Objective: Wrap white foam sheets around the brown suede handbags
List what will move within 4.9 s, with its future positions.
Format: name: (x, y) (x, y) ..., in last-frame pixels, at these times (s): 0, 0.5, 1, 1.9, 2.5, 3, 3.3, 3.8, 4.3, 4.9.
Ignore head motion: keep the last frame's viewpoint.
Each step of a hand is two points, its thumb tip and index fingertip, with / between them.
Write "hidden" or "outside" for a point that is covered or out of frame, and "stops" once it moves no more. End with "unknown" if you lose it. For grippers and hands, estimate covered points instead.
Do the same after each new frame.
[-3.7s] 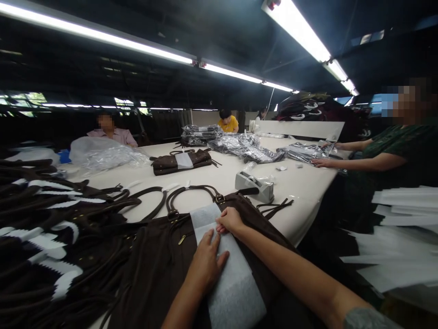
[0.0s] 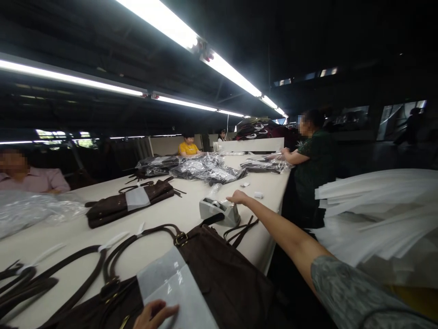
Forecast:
brown suede handbag with foam band: hidden hidden (179, 304) outside outside (162, 325) (160, 327) (191, 300) (189, 293) (206, 287)
white foam sheet: hidden hidden (176, 304) outside outside outside outside (191, 322) (176, 294) (194, 284)
piece of clear tape: (224, 201) (227, 199) (240, 218) (160, 302) (161, 316) hidden hidden hidden hidden hidden
right hand: (224, 201)/(230, 202) (231, 199)/(233, 200) (242, 218)/(244, 221) (154, 298)/(157, 299) (159, 313)/(167, 300) (137, 308)/(140, 278) (142, 308)/(147, 273) (212, 254)/(218, 245) (215, 246)/(214, 249) (218, 261)/(219, 258)

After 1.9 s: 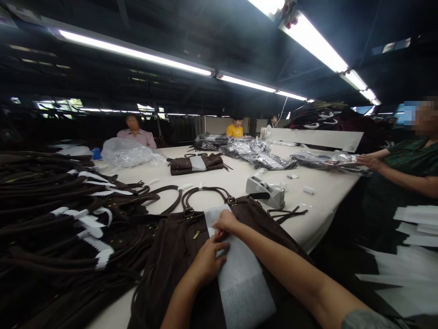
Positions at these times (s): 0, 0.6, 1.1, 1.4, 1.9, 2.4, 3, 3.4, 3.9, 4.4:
brown suede handbag with foam band: (226, 265) (227, 268) (217, 245) (215, 246) (242, 239) (238, 235) (252, 237) (251, 233) (253, 237) (254, 242)
white foam sheet: (236, 265) (236, 268) (224, 258) (222, 264) (243, 250) (231, 231) (245, 230) (243, 222) (245, 228) (245, 233)
left hand: (224, 260)/(232, 246) (224, 260)/(227, 253) (216, 272)/(218, 251) (211, 272)/(215, 263) (252, 222)/(246, 215) (260, 203)/(260, 204) (255, 204)/(253, 206) (257, 199)/(253, 201) (257, 209)/(257, 212) (261, 213)/(256, 214)
right hand: (212, 228)/(214, 230) (220, 236)/(223, 232) (205, 228)/(205, 212) (207, 229)/(209, 212) (259, 217)/(263, 214) (259, 214)/(257, 217) (264, 224)/(263, 224) (263, 215)/(261, 214) (279, 223)/(274, 218) (283, 243)/(286, 243)

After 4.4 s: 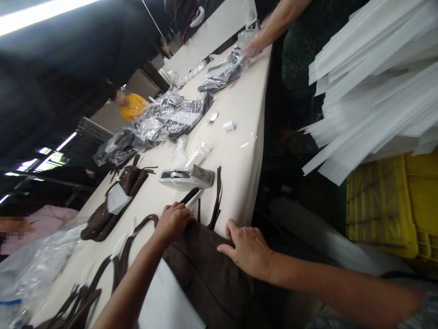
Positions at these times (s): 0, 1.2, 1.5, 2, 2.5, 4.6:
brown suede handbag with foam band: (188, 288) (171, 304) (169, 304) (165, 315) (165, 320) outside
white foam sheet: (164, 303) (150, 315) (155, 318) (155, 321) (156, 324) outside
left hand: (194, 216)/(191, 221) (208, 242)/(193, 243) (202, 243)/(193, 246) (196, 246)/(183, 239) (203, 243)/(192, 233) outside
right hand: (220, 248)/(227, 236) (223, 295)/(236, 283) (199, 224)/(195, 225) (188, 236)/(188, 229) (186, 214)/(187, 212) (179, 227)/(182, 222)

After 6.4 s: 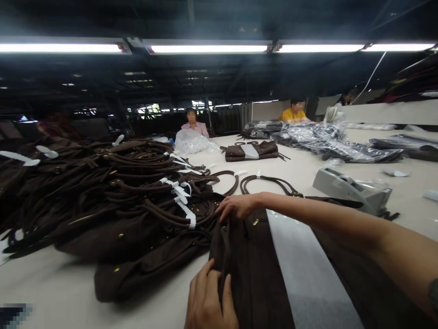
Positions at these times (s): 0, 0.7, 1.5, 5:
brown suede handbag with foam band: (308, 270) (306, 264) (302, 264) (245, 151)
white foam sheet: (311, 270) (308, 263) (307, 264) (252, 156)
left hand: (222, 277)/(221, 275) (226, 286)/(226, 283) (216, 282)/(221, 304) unknown
right hand: (239, 216)/(221, 224) (242, 218)/(237, 225) (225, 231)/(224, 223) (326, 128)/(319, 125)

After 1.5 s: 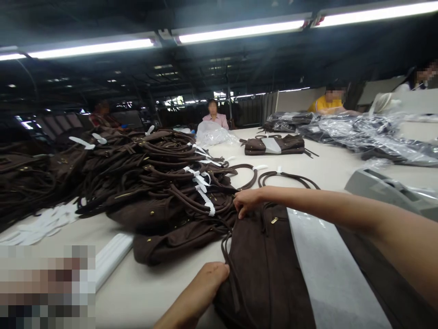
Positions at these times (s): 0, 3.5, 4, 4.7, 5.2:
brown suede handbag with foam band: (322, 265) (270, 142) (262, 168) (274, 140) (274, 140)
white foam sheet: (328, 267) (277, 147) (268, 178) (271, 140) (271, 140)
right hand: (241, 219)/(240, 212) (380, 116)/(369, 112) (320, 149)/(315, 146) (289, 161)/(292, 156) (297, 177)/(291, 176)

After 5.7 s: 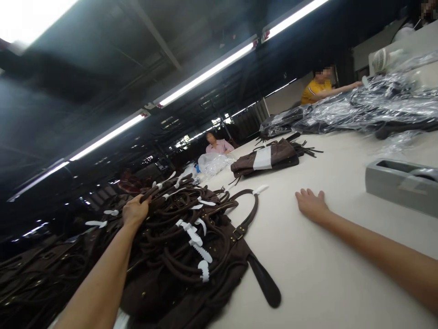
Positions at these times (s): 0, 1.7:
brown suede handbag: (151, 203) (285, 281)
left hand: (150, 195)/(149, 199) outside/(126, 13)
right hand: (304, 199)/(298, 197) (360, 92)/(351, 113)

